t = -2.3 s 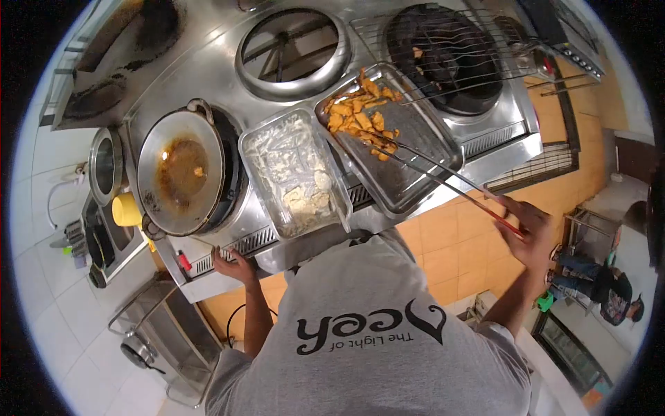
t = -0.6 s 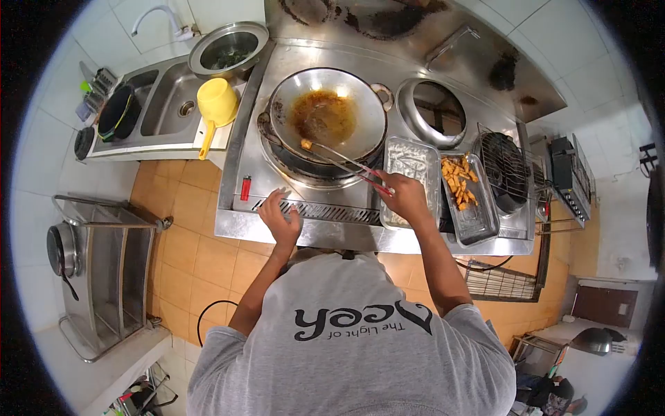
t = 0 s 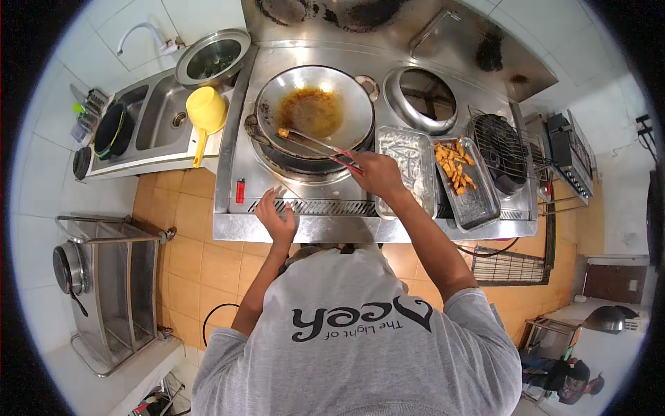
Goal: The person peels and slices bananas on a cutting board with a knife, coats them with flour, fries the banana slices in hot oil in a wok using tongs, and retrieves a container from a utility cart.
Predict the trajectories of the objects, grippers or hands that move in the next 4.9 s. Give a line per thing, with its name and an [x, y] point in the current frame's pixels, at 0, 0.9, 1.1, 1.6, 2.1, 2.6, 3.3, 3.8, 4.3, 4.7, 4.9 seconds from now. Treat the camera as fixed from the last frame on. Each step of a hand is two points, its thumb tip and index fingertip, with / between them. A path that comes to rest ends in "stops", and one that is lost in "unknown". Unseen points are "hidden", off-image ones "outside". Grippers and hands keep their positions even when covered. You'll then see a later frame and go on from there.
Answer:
red-handled metal tongs: [324, 150] [325, 152] [324, 152] [362, 167] [483, 225] [484, 227] [478, 202] stops
metal spoon: [427, 208] [427, 208] [427, 208] [427, 208] [427, 208] [427, 208] [427, 208] [432, 194] [433, 195] [437, 193] [438, 192]
golden fried banana piece: [283, 132] [283, 132] [285, 132] [317, 129] [466, 189] hidden hidden hidden hidden hidden hidden
left hand: [286, 205]/[277, 193] [287, 206]/[277, 194] [288, 206]/[277, 194] [288, 206]/[280, 193] [289, 203]/[280, 193] [347, 241]/[342, 232] [336, 317]/[331, 311] [341, 317]/[334, 311] [409, 222]/[394, 199] stops
right hand: [353, 170]/[350, 152] [352, 172]/[352, 156] [353, 174]/[353, 158] [387, 198]/[390, 181] [487, 253]/[495, 246] [494, 244]/[502, 233] [450, 233]/[456, 218] [448, 200]/[445, 198] [451, 197]/[449, 196] [457, 191]/[453, 190] [455, 189]/[454, 188]

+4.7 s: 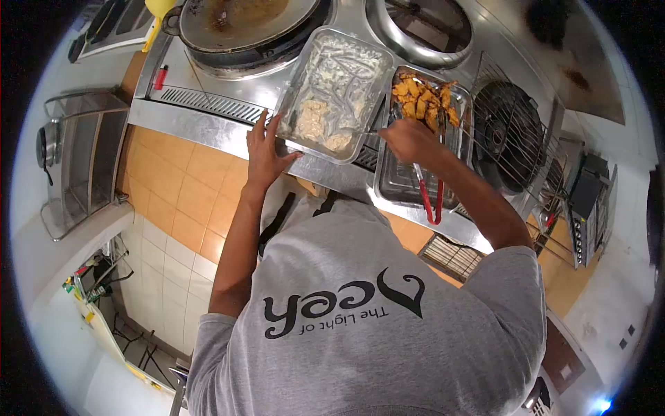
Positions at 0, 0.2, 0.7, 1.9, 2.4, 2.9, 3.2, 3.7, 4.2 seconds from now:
metal spoon: [362, 132] [363, 131] [353, 142] outside outside [312, 11] [353, 109] [349, 117] [323, 95]
battered banana slice: [337, 141] [338, 140] [335, 141] outside [257, 6] stops
left hand: [298, 154]/[280, 114] [299, 154]/[281, 115] [296, 152]/[280, 114] [211, 120]/[188, 103] [211, 120]/[191, 103] [211, 118]/[194, 104] stops
right hand: [394, 142]/[391, 139] [392, 138]/[392, 137] [376, 146]/[376, 150] [284, 4]/outside [278, 3]/outside [334, 44]/[336, 43] [372, 130]/[375, 120] [368, 133]/[369, 126] [346, 104]/[343, 101]

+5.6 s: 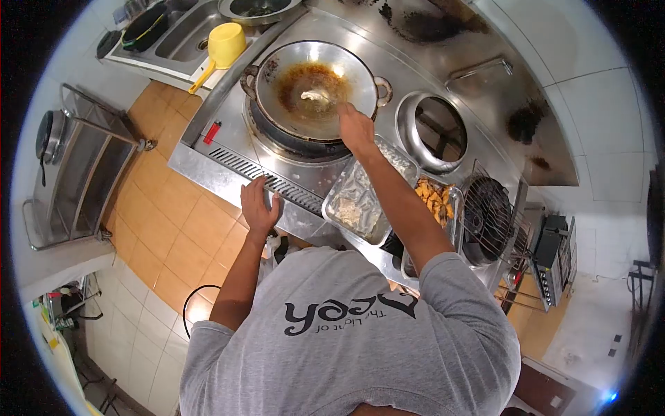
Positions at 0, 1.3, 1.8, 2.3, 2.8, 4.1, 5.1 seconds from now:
metal spoon: [328, 101] [328, 102] [330, 105] [340, 98] [382, 140] [370, 208] [352, 80]
battered banana slice: hidden hidden hidden hidden hidden [344, 201] [339, 75]
right hand: [343, 116]/[342, 111] [346, 123]/[341, 110] [345, 125]/[342, 111] [359, 120]/[356, 106] [404, 167]/[402, 153] [389, 213]/[380, 211] [372, 93]/[368, 83]

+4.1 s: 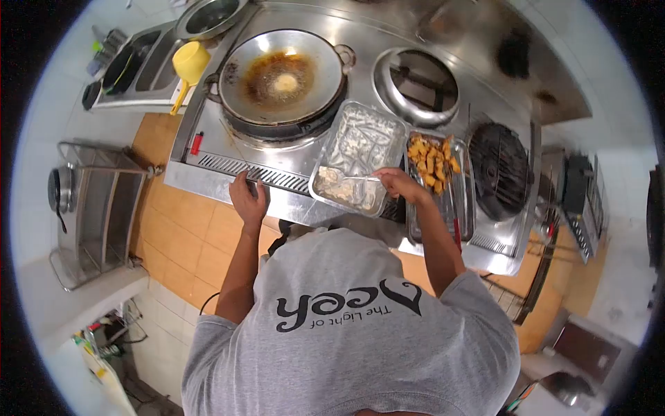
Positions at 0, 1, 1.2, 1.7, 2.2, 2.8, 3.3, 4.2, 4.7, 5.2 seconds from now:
metal spoon: [359, 177] [307, 56] [304, 50] [305, 51] [306, 52] [314, 61] [361, 62] [382, 200] [375, 195] [332, 216]
battered banana slice: [331, 176] [292, 56] [289, 51] [290, 52] [291, 54] [299, 75] [299, 75] hidden hidden hidden
left hand: [260, 181]/[246, 171] [256, 184]/[244, 171] [257, 184]/[244, 171] [257, 183]/[245, 171] [257, 183]/[244, 171] [257, 183]/[245, 172] [258, 183]/[245, 173] [484, 263]/[518, 240] [349, 253]/[362, 222] [241, 288]/[243, 279]
right hand: [380, 178]/[371, 178] [329, 62]/[323, 54] [329, 60]/[323, 49] [327, 59]/[322, 50] [328, 60]/[321, 50] [339, 67]/[330, 57] [394, 84]/[387, 72] [385, 212]/[389, 192] [376, 216]/[385, 193] [330, 242]/[334, 220]

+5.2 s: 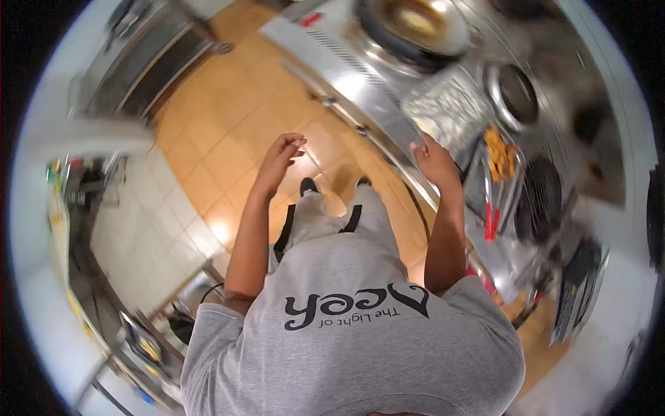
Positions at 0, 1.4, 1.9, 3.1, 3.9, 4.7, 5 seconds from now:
left hand: [298, 142]/[302, 138] [225, 399]/[223, 398] [200, 390]/[198, 393] stops
right hand: [413, 147]/[421, 134] [208, 377]/[204, 375] [192, 376]/[186, 379] [199, 388]/[193, 389] [198, 389]/[192, 390] [198, 389]/[193, 388] [199, 385]/[194, 385]

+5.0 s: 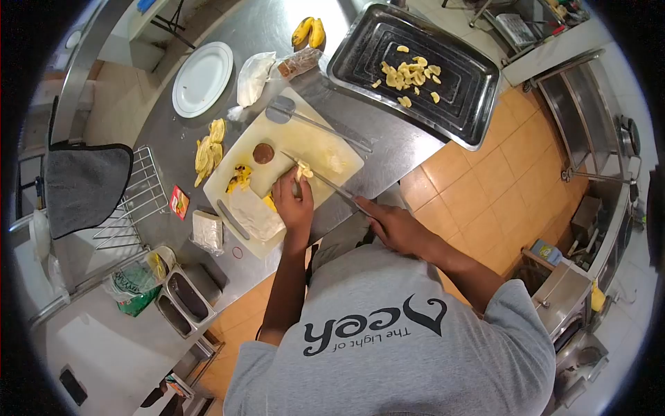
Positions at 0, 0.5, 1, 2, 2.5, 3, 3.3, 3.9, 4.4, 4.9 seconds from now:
large kitchen knife: [332, 185] [341, 173] [333, 193] [337, 193] [328, 198] [327, 191] [333, 187] [332, 198] [330, 191] [345, 190]
right hand: [372, 221]/[358, 197] [384, 210]/[370, 186] [381, 227]/[364, 200] [382, 221]/[364, 197] [379, 229]/[360, 205] [372, 221]/[355, 198] [380, 217]/[362, 196] [383, 228]/[364, 204] [377, 221]/[360, 197] [388, 219]/[373, 197]

